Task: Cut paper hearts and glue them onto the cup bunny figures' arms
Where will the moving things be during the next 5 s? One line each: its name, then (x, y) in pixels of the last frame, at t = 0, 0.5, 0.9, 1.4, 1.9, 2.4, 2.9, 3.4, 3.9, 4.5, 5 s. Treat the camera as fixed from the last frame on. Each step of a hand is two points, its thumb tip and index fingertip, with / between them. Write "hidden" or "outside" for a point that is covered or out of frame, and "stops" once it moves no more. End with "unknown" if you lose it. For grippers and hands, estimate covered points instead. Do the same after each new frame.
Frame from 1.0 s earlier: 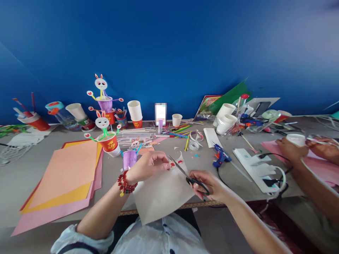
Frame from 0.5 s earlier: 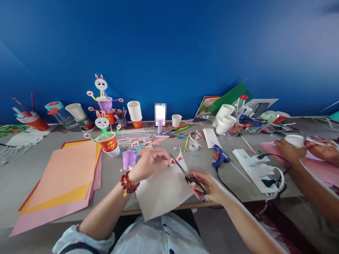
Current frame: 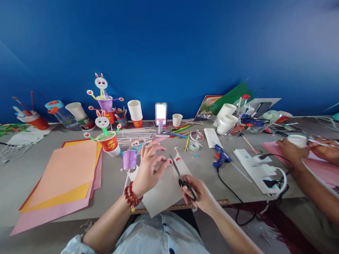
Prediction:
left hand: (167, 160)/(167, 165) (168, 163)/(169, 168) (169, 162)/(170, 168) (169, 163)/(171, 167) (169, 162)/(170, 166) (170, 161)/(170, 168) (171, 161)/(171, 168) (161, 162)/(164, 157) (168, 164)/(170, 169) (171, 163)/(169, 173) (171, 162)/(169, 172)
right hand: (183, 185)/(187, 191) (182, 187)/(180, 192) (184, 186)/(181, 192) (185, 185)/(180, 191) (184, 184)/(181, 191) (187, 185)/(186, 192) (187, 186)/(187, 191) (185, 183)/(188, 188) (181, 186)/(183, 192) stops

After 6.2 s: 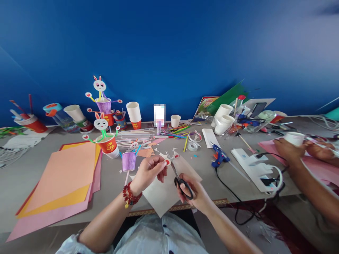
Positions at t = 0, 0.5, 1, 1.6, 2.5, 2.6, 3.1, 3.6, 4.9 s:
black-handled scissors: (177, 177) (189, 166) (166, 149) (174, 150) (223, 140) (233, 141) (200, 158) (186, 173) (199, 171)
white paper sheet: (166, 186) (164, 189) (164, 189) (165, 190) (179, 163) (180, 157) (151, 159) (146, 157) (156, 160)
round paper cutout with red heart: (167, 162) (162, 158) (164, 168) (163, 151) hidden hidden hidden (172, 155) (172, 155)
round paper cutout with red heart: (176, 157) (167, 159) (170, 160) (173, 161) (202, 152) (206, 150) (185, 152) (181, 157) (194, 166)
left hand: (168, 160)/(166, 169) (163, 157)/(162, 164) (163, 168)/(163, 174) (163, 151)/(162, 156) (181, 197)/(188, 201) (195, 209)/(199, 200) (164, 176)/(166, 172) (158, 177)/(159, 176) (162, 178)/(160, 175)
right hand: (180, 183)/(180, 189) (181, 173)/(186, 171) (169, 156)/(169, 150) (170, 152)/(172, 148) (202, 143)/(209, 142) (211, 141)/(220, 140) (197, 155)/(196, 156) (185, 178)/(188, 183) (189, 175)/(190, 172)

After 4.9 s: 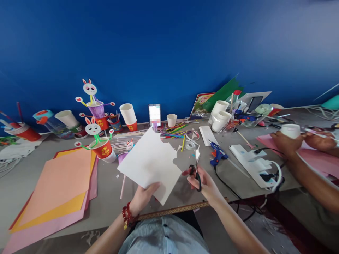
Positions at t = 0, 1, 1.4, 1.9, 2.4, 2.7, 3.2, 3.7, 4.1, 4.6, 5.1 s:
black-handled scissors: (197, 171) (189, 178) (191, 180) (201, 180) (204, 174) (196, 161) (164, 155) (172, 148) (171, 153) (175, 164) (170, 171)
white paper sheet: (153, 164) (167, 200) (169, 202) (174, 202) (184, 190) (180, 185) (174, 179) stops
round paper cutout with red heart: (169, 157) (169, 157) (169, 157) (169, 157) (169, 157) (169, 157) (168, 156) (167, 155) (163, 163) stops
round paper cutout with red heart: (191, 167) (188, 160) (189, 162) (169, 148) hidden hidden hidden hidden (160, 175) (157, 171) (158, 167)
left hand: (159, 182)/(158, 178) (187, 161)/(187, 156) (187, 162)/(190, 157) (166, 146)/(168, 149) (169, 184)/(173, 188) (166, 181)/(172, 183) (164, 181)/(169, 181) (164, 178)/(169, 179) (159, 173)/(163, 176) (155, 167)/(156, 170) (156, 167)/(155, 170)
right hand: (186, 176)/(188, 173) (181, 188)/(180, 177) (182, 190)/(180, 179) (193, 192)/(190, 180) (200, 179)/(202, 177) (193, 167)/(194, 163) (170, 158)/(166, 152) (169, 153)/(170, 149) (166, 158)/(170, 155) (165, 168)/(169, 163) (168, 171)/(166, 164)

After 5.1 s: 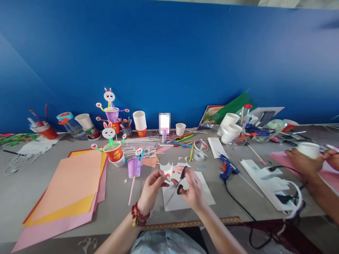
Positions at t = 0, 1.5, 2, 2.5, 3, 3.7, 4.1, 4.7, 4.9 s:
black-handled scissors: (180, 181) (176, 189) (176, 189) (176, 190) (178, 191) (179, 191) (180, 192) stops
right hand: (177, 180)/(176, 173) (171, 194)/(175, 203) (172, 195)/(176, 205) (172, 195)/(177, 205) (174, 196)/(180, 205) (176, 198)/(183, 207) (176, 199)/(184, 207) (177, 200)/(185, 207) (178, 201)/(186, 207)

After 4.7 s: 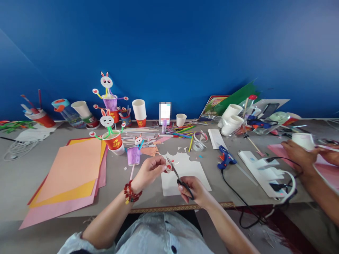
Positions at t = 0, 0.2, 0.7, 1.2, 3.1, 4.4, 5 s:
round paper cutout with red heart: (169, 167) (169, 167) (169, 167) (170, 167) (166, 157) (171, 164) (171, 164)
left hand: (168, 165)/(165, 169) (168, 166)/(165, 169) (168, 165)/(166, 168) (169, 166)/(168, 168) (168, 157)/(168, 159) (172, 163)/(173, 169) (174, 164)/(173, 169)

